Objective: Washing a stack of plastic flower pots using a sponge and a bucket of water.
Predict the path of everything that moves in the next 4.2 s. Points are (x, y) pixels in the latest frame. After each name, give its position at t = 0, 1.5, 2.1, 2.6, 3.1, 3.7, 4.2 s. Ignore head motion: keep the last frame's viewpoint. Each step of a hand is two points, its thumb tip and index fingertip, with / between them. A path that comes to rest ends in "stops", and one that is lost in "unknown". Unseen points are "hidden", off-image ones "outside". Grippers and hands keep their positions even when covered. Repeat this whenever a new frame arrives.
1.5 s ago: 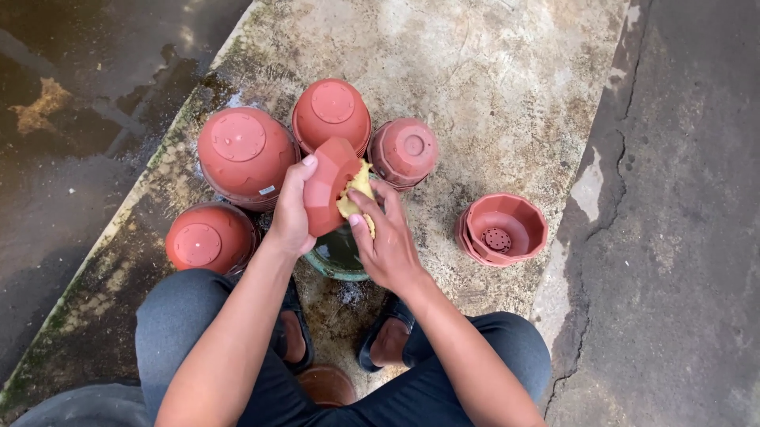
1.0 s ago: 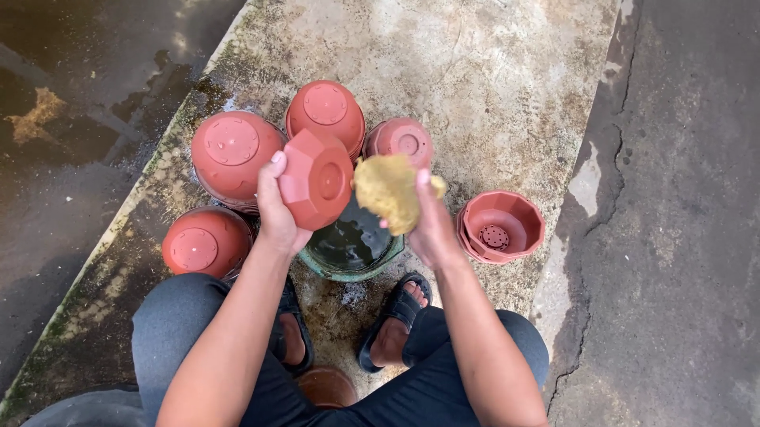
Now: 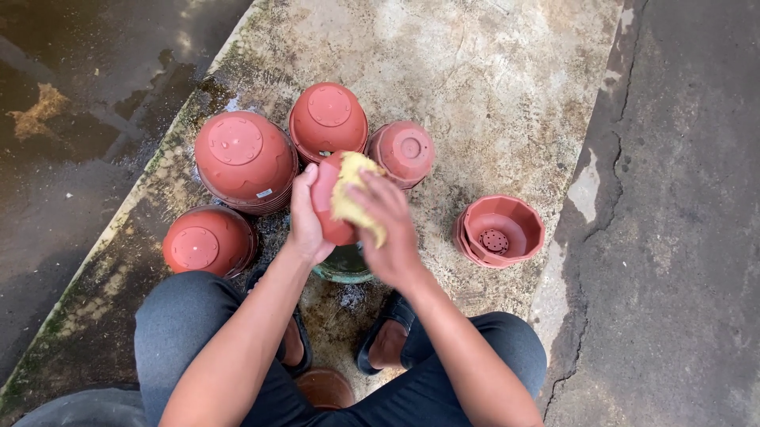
red plastic pot saucer: (334, 198) (362, 193) (362, 182) (344, 182) (359, 198) (302, 155) (316, 163)
yellow sponge cloth: (355, 193) (370, 186) (339, 228) (390, 187) (375, 177) (388, 201) (338, 254)
left hand: (308, 160)/(344, 158) (324, 159)/(353, 159) (315, 155)/(344, 172) (309, 153)/(332, 166) (332, 173)/(351, 187) (254, 147)/(273, 143) (263, 150)/(290, 150)
right hand: (359, 213)/(344, 189) (424, 180)/(410, 157) (353, 237)/(343, 229) (410, 179)/(403, 175) (385, 196)/(392, 181) (406, 210)/(401, 202) (468, 243)/(482, 237)

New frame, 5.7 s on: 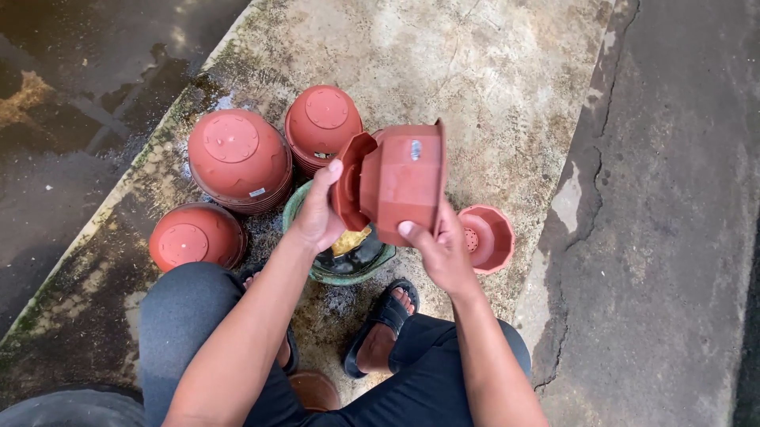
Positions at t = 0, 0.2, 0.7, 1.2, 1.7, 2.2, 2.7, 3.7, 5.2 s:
red plastic pot saucer: (351, 181) (353, 182) (349, 183) (350, 185) (334, 202) (358, 199) (360, 206) (411, 196) hidden
wide faceted red flower pot: (406, 185) (394, 184) (390, 186) (388, 185) (383, 212) (399, 211) (403, 214) (377, 180) (500, 195)
left hand: (337, 161)/(363, 150) (344, 168)/(351, 142) (330, 152)/(357, 139) (339, 150)/(361, 137) (335, 156)/(365, 173) (358, 188)/(365, 153) (369, 191)/(370, 154) (369, 188)/(368, 172) (398, 236)/(409, 234)
right hand: (402, 222)/(403, 194) (389, 228)/(390, 206) (387, 225)/(374, 230) (387, 222)/(376, 239) (349, 265)/(374, 281) (403, 217)/(379, 225) (412, 216)/(398, 221) (374, 241)/(435, 153) (531, 210)/(533, 202)

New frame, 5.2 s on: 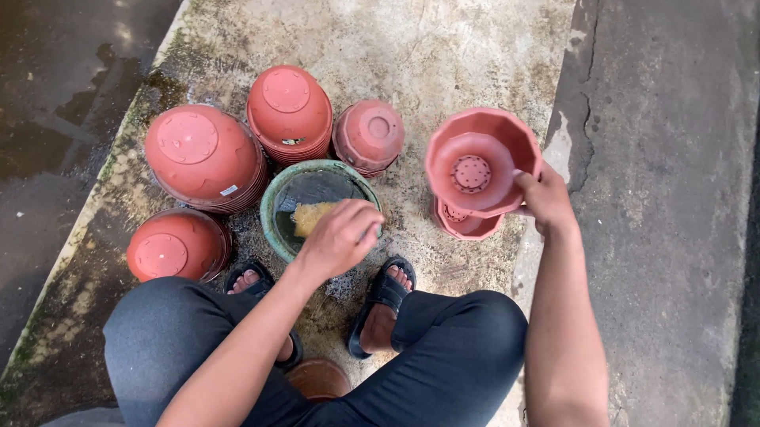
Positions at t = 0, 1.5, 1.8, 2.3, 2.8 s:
small faceted red flower pot: (469, 221) (488, 202) (486, 202) (484, 204) (480, 207)
left hand: (373, 224)/(384, 220) (356, 244)/(354, 244) (357, 245)/(355, 246) stops
right hand: (517, 174)/(519, 164) (495, 234)/(500, 236) (493, 228)/(493, 240) (484, 235)/(485, 243) (479, 237)/(484, 254)

